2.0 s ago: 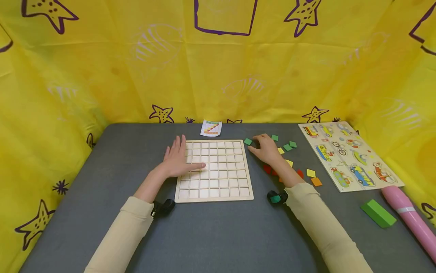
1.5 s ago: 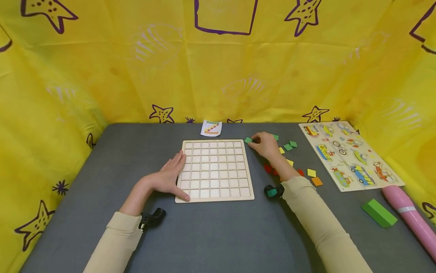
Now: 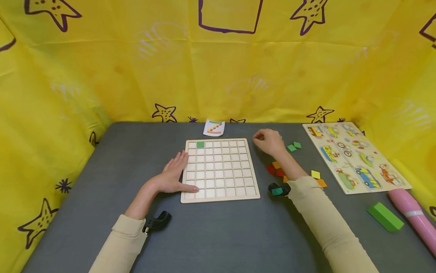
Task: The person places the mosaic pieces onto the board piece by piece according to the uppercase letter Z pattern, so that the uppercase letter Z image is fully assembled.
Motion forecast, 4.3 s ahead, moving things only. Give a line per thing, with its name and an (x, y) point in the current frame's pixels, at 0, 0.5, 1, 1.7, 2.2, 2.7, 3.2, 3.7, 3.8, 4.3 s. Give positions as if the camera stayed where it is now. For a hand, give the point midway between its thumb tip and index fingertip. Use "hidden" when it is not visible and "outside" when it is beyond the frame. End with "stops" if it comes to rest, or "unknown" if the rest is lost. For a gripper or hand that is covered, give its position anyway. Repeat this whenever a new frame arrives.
green square tile: (268, 144) (267, 143) (217, 141) (209, 144) stops
green square tile: (278, 138) (278, 138) (278, 138) (278, 138) (276, 138) (273, 138) (235, 137) (217, 143) stops
right hand: (252, 139) (266, 143) (217, 143) (210, 144) (272, 135) (272, 138) (235, 138) (216, 145) (217, 144) (266, 142)

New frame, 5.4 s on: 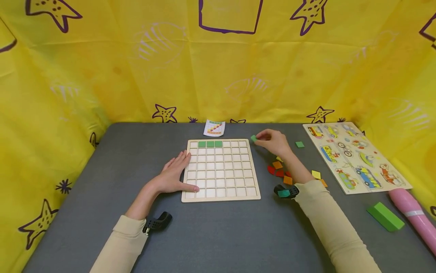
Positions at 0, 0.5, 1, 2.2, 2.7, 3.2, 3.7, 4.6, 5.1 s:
green square tile: (253, 139) (226, 143) stops
green square tile: (300, 144) (300, 144) (300, 144) (288, 141) (241, 143) (234, 143) stops
red quarter-circle tile: (270, 169) (270, 169) (270, 169) (270, 169) (270, 169) (270, 169) (270, 169) (266, 162) (264, 161)
right hand: (255, 140) (226, 146) (237, 141) (286, 140) (241, 143) (235, 144) (267, 159) (264, 160) (263, 164)

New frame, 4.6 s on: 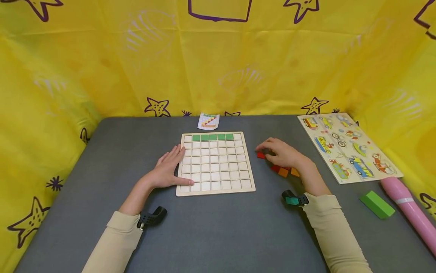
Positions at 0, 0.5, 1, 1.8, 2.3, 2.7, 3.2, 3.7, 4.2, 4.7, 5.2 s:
red quarter-circle tile: (261, 155) (259, 154) (253, 151) (229, 143) stops
yellow square tile: (275, 150) (275, 150) (275, 150) (275, 150) (274, 150) (274, 149) (267, 149) (256, 147) (225, 145) stops
right hand: (259, 153) (258, 157) (250, 153) (228, 143) (244, 141) (272, 150) (265, 149) (254, 147) (225, 148) (221, 145) (255, 151)

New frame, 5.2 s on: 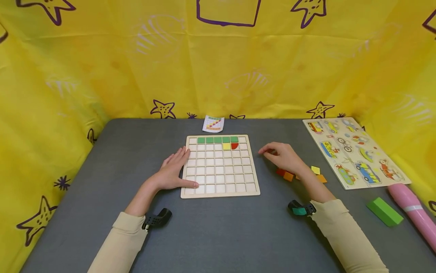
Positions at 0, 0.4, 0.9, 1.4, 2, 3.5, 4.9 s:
red quarter-circle tile: (281, 172) (280, 171) (270, 167) (268, 170) (263, 166) (227, 153) (227, 153)
yellow square tile: (283, 147) (283, 147) (283, 147) (283, 147) (283, 147) (283, 147) (272, 149)
right hand: (260, 154) (278, 171) (267, 170) (267, 172) (259, 169) (233, 150) (271, 149)

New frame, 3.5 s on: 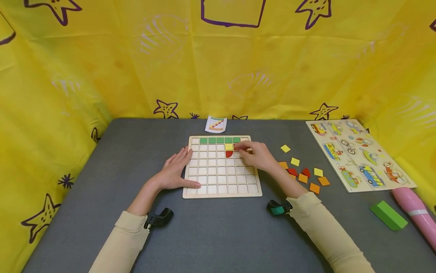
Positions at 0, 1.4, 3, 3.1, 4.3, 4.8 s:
yellow square tile: (285, 149) (274, 150) (220, 154) stops
red quarter-circle tile: (292, 172) (292, 172) (292, 172) (292, 172) (291, 171) (275, 171)
right hand: (235, 151) (274, 150) (220, 156) (223, 156) (289, 170) (273, 172)

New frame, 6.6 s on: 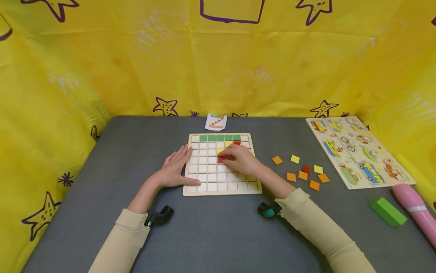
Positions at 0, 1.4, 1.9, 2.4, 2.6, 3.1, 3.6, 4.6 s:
yellow square tile: (295, 159) (295, 159) (295, 159) (289, 156) (283, 154) (258, 151) (230, 155) (212, 160)
right hand: (218, 160) (260, 157) (290, 158) (286, 157) (281, 155) (256, 152) (227, 157) (208, 162)

